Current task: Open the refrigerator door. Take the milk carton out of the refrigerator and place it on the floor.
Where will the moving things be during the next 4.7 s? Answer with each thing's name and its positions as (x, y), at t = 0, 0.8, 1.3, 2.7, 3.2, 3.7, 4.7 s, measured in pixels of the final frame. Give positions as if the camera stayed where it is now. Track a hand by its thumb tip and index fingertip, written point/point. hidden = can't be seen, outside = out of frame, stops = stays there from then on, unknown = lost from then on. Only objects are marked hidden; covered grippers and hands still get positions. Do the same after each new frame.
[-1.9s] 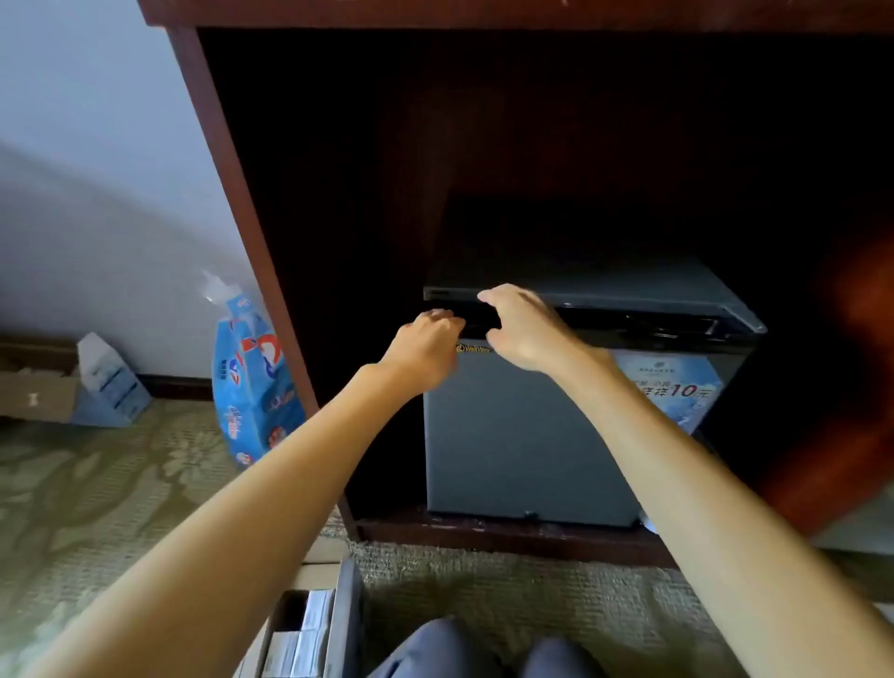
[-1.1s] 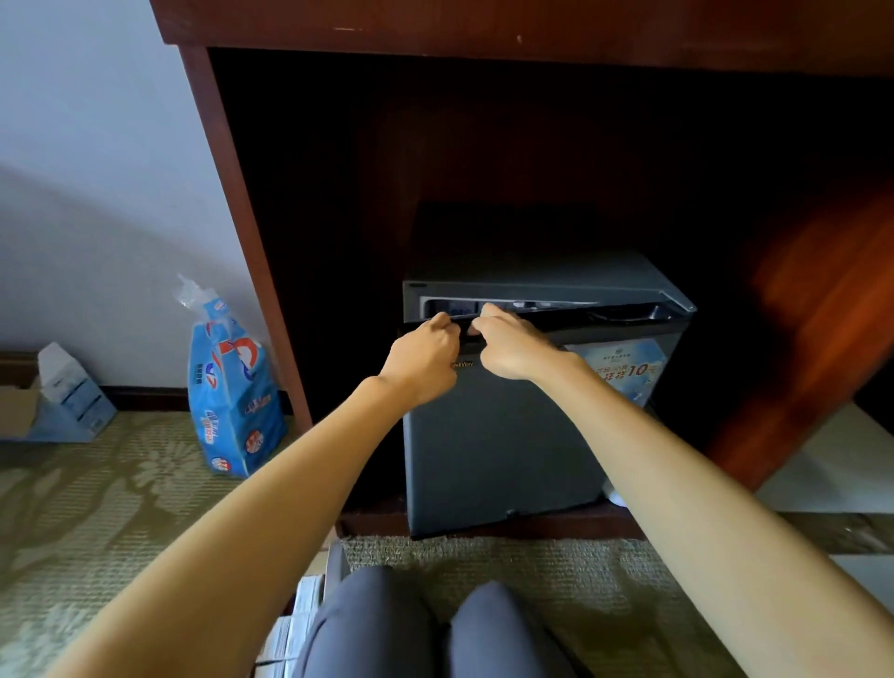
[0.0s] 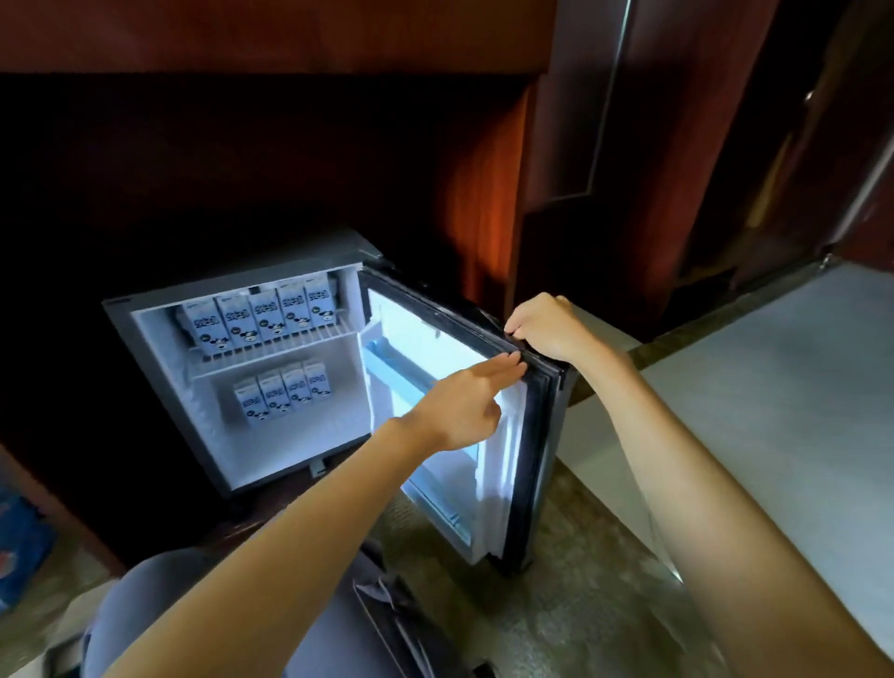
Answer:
mini fridge door: (454, 419) (475, 375) (478, 364) stops
small milk carton: (208, 327) (208, 327) (208, 327) (208, 325) (216, 351) (266, 347) (593, 584)
small milk carton: (239, 320) (239, 320) (239, 320) (235, 322) (248, 344) (303, 343) (628, 623)
left hand: (488, 396)/(523, 353) (506, 302)/(522, 271) (360, 309)/(370, 297) (194, 338)/(202, 303) (206, 386)/(213, 360) (253, 350)/(261, 331) (578, 591)/(579, 577)
right hand: (533, 329)/(513, 339) (569, 301)/(564, 260) (434, 311)/(424, 298) (261, 346)/(235, 306) (276, 362)/(253, 344) (319, 378)/(306, 343) (633, 638)/(633, 599)

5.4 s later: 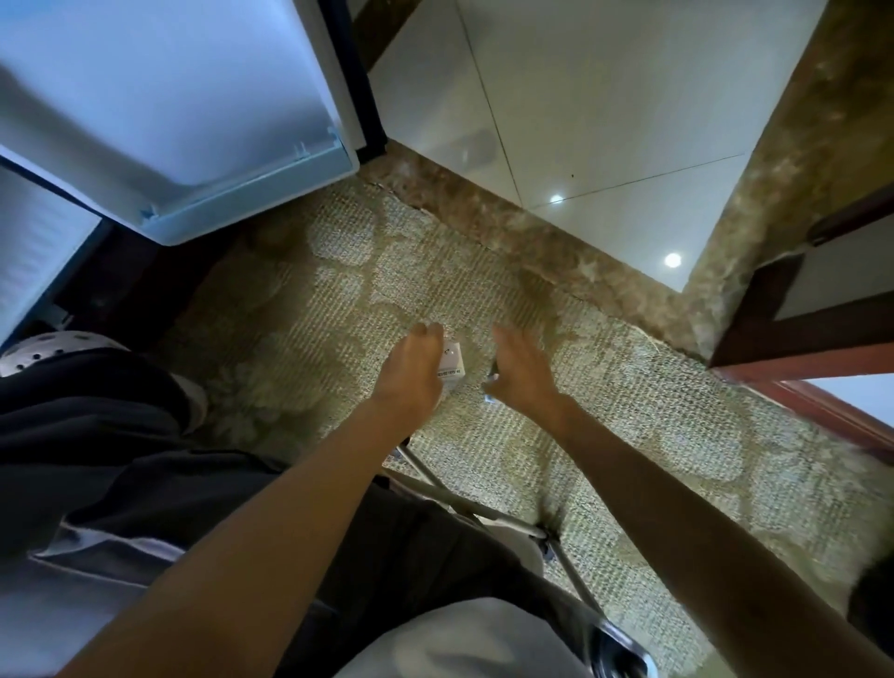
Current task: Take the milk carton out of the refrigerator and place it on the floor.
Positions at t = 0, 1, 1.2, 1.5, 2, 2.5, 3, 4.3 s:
small milk carton: (448, 365) (498, 339) (494, 339) (488, 346) stops
left hand: (432, 372)/(436, 337) (409, 340)/(414, 296) (404, 341)/(403, 305) (334, 275)/(335, 273) outside outside outside outside
right hand: (484, 383)/(490, 326) (502, 353)/(517, 330) (490, 358)/(511, 328) (400, 259)/(395, 256) outside outside outside outside

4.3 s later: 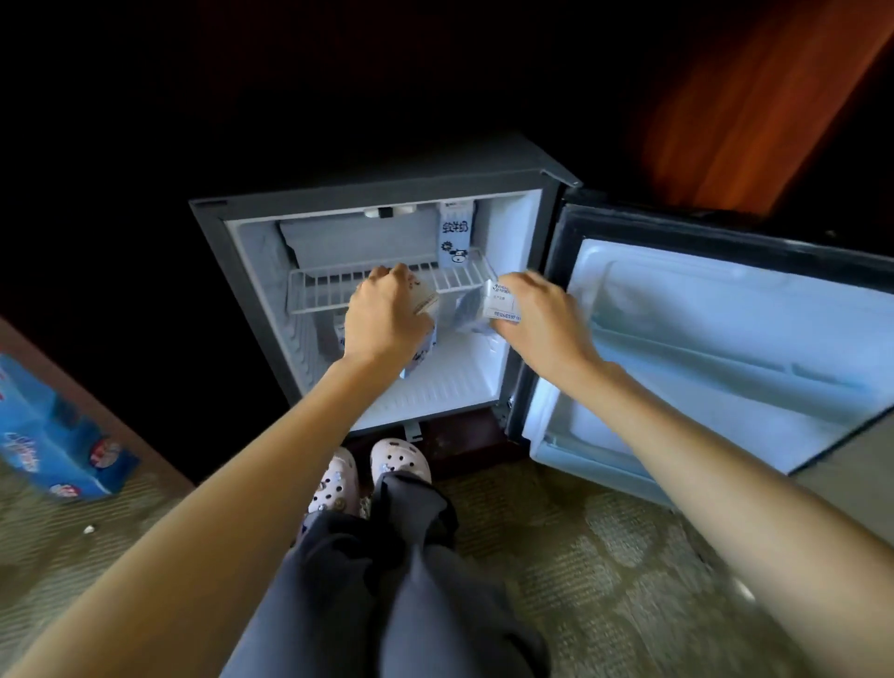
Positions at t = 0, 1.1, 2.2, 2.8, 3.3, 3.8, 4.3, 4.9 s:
small milk carton: (418, 310) outside outside outside outside stops
small milk carton: (492, 306) outside outside stops
small milk carton: (454, 233) (454, 233) (454, 233) (454, 233) (454, 233) (454, 233) (455, 228) (438, 282)
left hand: (419, 309)/(409, 285) outside outside outside (662, 504)/(652, 490) (406, 331)/(407, 333) (388, 292)/(392, 295) (429, 323)/(412, 297)
right hand: (494, 315)/(498, 284) outside outside outside (687, 522)/(672, 492) (469, 303)/(472, 294) (435, 238)/(468, 234) (418, 300)/(433, 279)

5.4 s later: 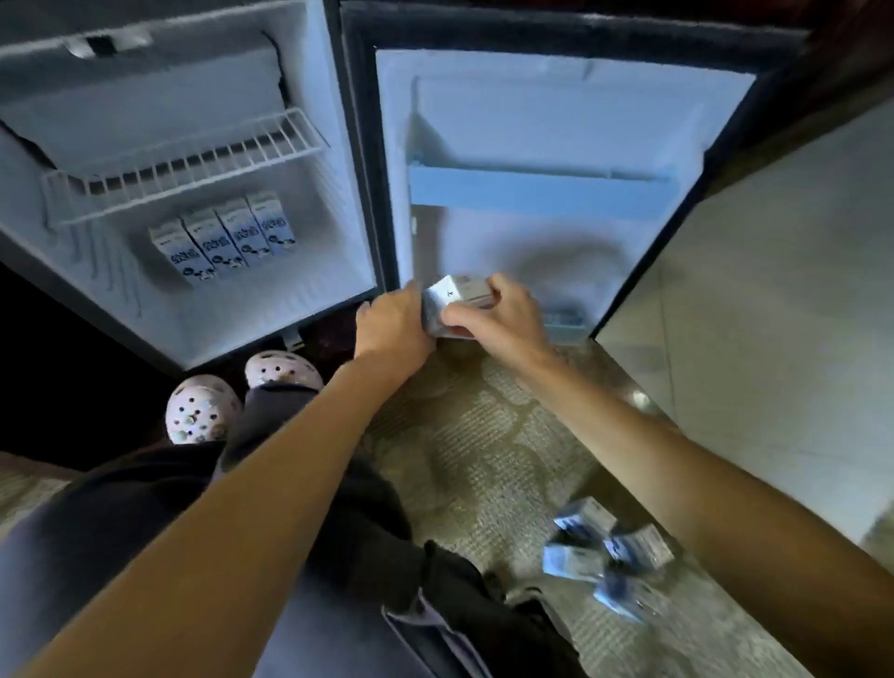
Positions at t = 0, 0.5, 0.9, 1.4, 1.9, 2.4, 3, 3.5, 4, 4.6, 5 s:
small milk carton: (454, 303) (659, 481) (627, 492) hidden hidden hidden hidden hidden hidden hidden hidden
small milk carton: (182, 252) (182, 252) (182, 252) (182, 252) (182, 252) (182, 252) (182, 252) (190, 244) (196, 243) (215, 278) (226, 273)
small milk carton: (214, 240) (214, 240) (214, 240) (214, 240) (214, 240) (214, 240) (214, 240) (222, 242) (228, 254) (240, 268) (254, 257)
left hand: (433, 328)/(419, 303) (585, 464)/(599, 437) (563, 484)/(570, 460) (575, 477)/(573, 452) (432, 330)/(437, 319) (192, 312)/(206, 302) (184, 285)/(181, 259) (178, 260)/(165, 230) (189, 258)/(168, 229) (183, 282)/(181, 265) (192, 275)/(179, 247)
right hand: (440, 311)/(463, 304) (636, 483)/(672, 478) (615, 508)/(644, 481) (621, 501)/(644, 461) (472, 364)/(456, 332) (276, 296)/(261, 285) (239, 264)/(207, 229) (245, 259)/(206, 227) (253, 256)/(227, 240) (253, 263)/(234, 249) (246, 264)/(249, 236)

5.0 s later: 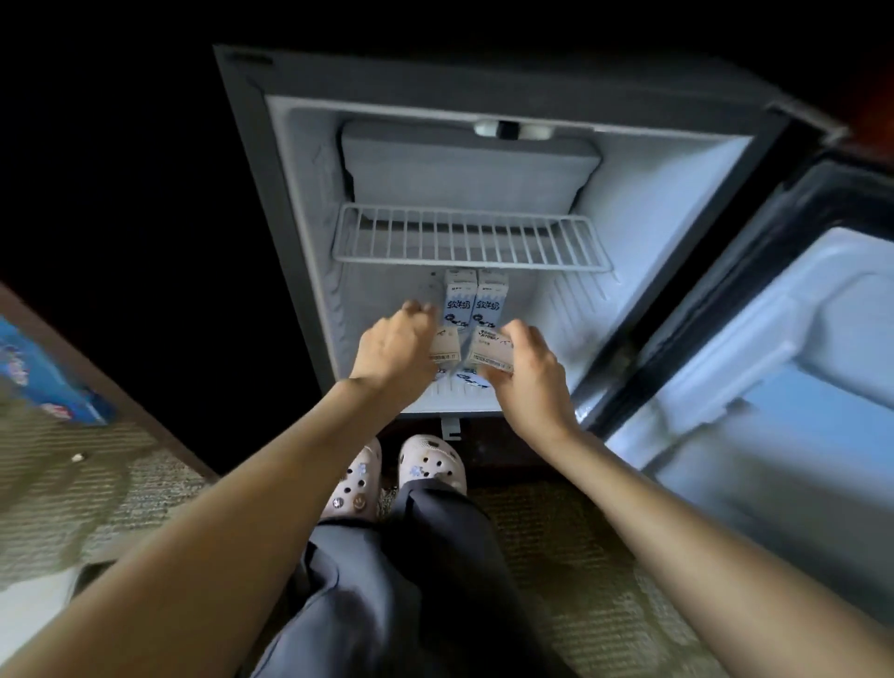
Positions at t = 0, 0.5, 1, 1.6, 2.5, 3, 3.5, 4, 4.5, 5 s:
small milk carton: (441, 350) (828, 639) outside outside outside outside outside outside stops
small milk carton: (487, 354) outside outside outside outside outside stops
left hand: (431, 356)/(430, 321) outside/(861, 602) outside outside outside outside outside outside (578, 500)/(557, 472) (447, 362)/(444, 348)
right hand: (484, 364)/(499, 336) outside outside outside outside outside outside outside (702, 512)/(696, 472) (502, 367)/(508, 337)

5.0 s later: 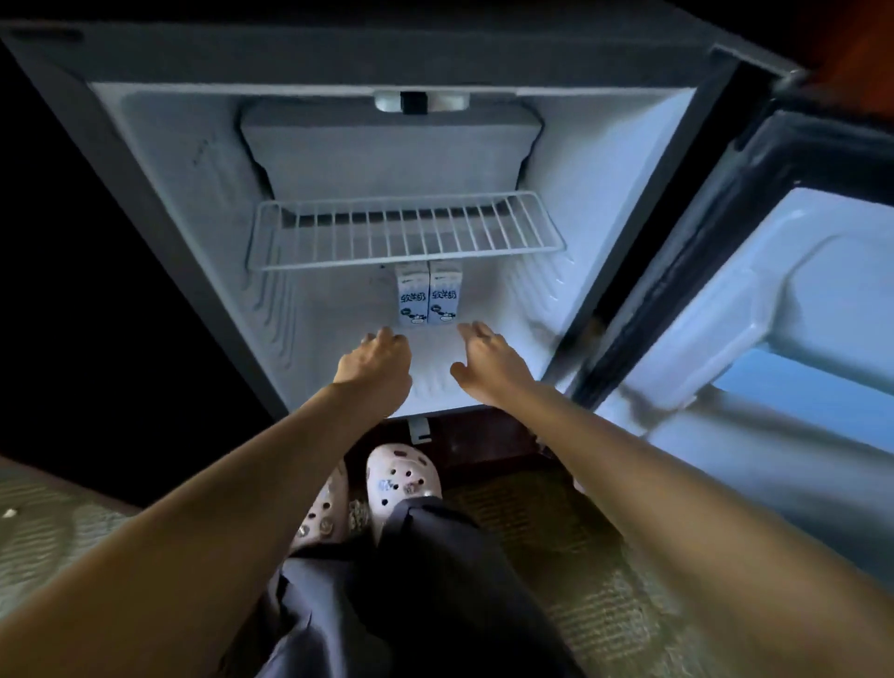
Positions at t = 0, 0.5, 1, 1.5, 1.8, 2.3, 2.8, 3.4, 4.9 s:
small milk carton: (413, 294) (413, 294) (414, 292) (422, 320) (427, 334) (616, 455) outside outside outside
small milk carton: (444, 292) (444, 292) (445, 296) (445, 318) (459, 331) (750, 476) hidden outside outside
left hand: (395, 368)/(392, 351) (395, 331)/(401, 275) (411, 340)/(405, 282) (402, 320)/(408, 299) (411, 338)/(411, 323) (668, 499)/(623, 479) outside outside outside
right hand: (458, 364)/(463, 330) (452, 310)/(447, 257) (463, 325)/(454, 287) (454, 321)/(450, 301) (465, 336)/(465, 316) (791, 500)/(801, 477) unknown

